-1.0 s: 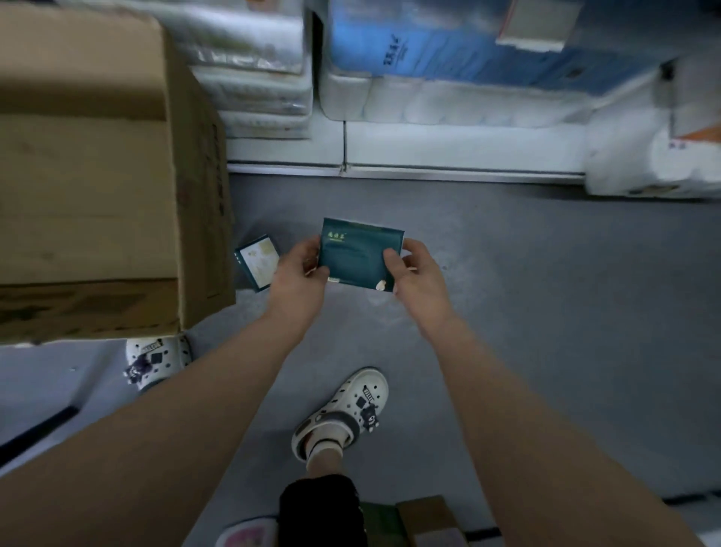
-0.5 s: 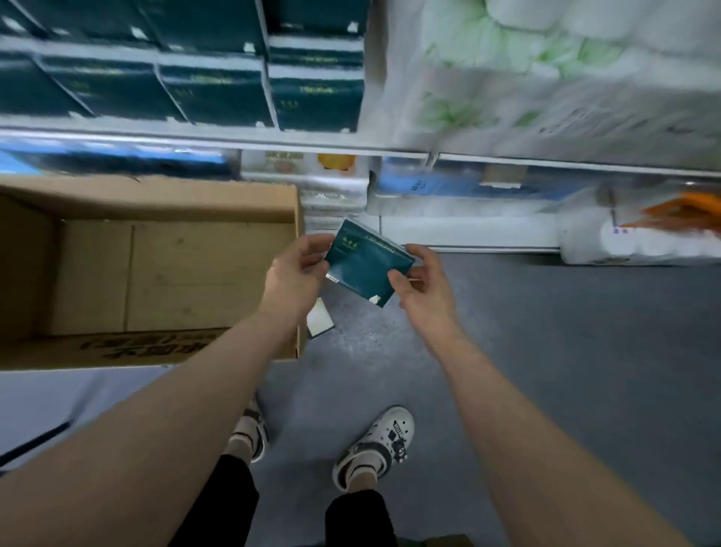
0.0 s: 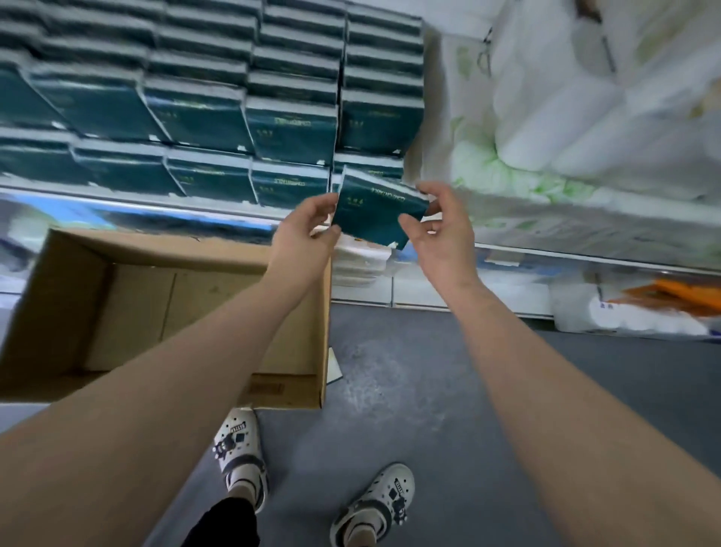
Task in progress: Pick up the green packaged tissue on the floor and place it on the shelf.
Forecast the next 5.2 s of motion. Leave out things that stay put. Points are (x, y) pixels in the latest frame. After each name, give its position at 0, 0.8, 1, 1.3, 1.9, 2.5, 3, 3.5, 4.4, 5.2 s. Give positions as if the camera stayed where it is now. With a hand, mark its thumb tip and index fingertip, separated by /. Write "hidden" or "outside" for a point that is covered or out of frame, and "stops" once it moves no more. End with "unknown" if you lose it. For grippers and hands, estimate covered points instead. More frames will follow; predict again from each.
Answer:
green tissue pack: (377, 210) (376, 143) stops
green tissue pack: (333, 367) (333, 367) (333, 367) (333, 367) (333, 367) (333, 367) (332, 365) (369, 384) (334, 335) outside
left hand: (335, 229)/(338, 198) (354, 189)/(330, 147) (358, 193)/(331, 152) (365, 222)/(354, 187) (380, 376)/(377, 357) (341, 401)/(330, 383) (336, 382)/(322, 368) (365, 397)/(357, 384) (311, 319)/(302, 315) outside
right hand: (401, 217)/(414, 189) (409, 166)/(414, 131) (405, 174)/(414, 131) (403, 220)/(408, 173) (409, 360)/(406, 335) (362, 385)/(357, 367) (342, 375)/(334, 364) (386, 370)/(376, 381) (350, 329)/(349, 329) outside

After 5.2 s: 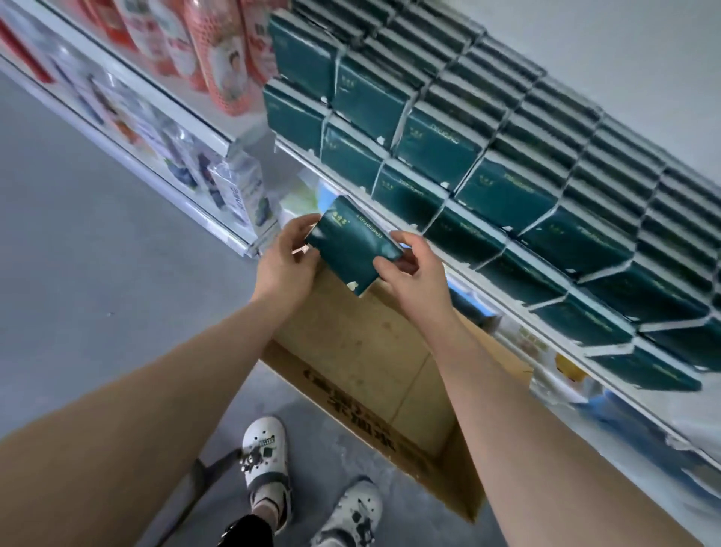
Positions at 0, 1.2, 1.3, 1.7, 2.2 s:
green tissue pack: (353, 245) (274, 58) (278, 53) (296, 54) (298, 59)
left hand: (312, 251)/(322, 216) (254, 89)/(241, 37) (256, 83)/(245, 32) (270, 86)/(265, 38) (277, 95)/(270, 42)
right hand: (373, 258)/(386, 234) (303, 82)/(304, 53) (305, 78)/(308, 47) (317, 83)/(325, 53) (314, 94)/(330, 54)

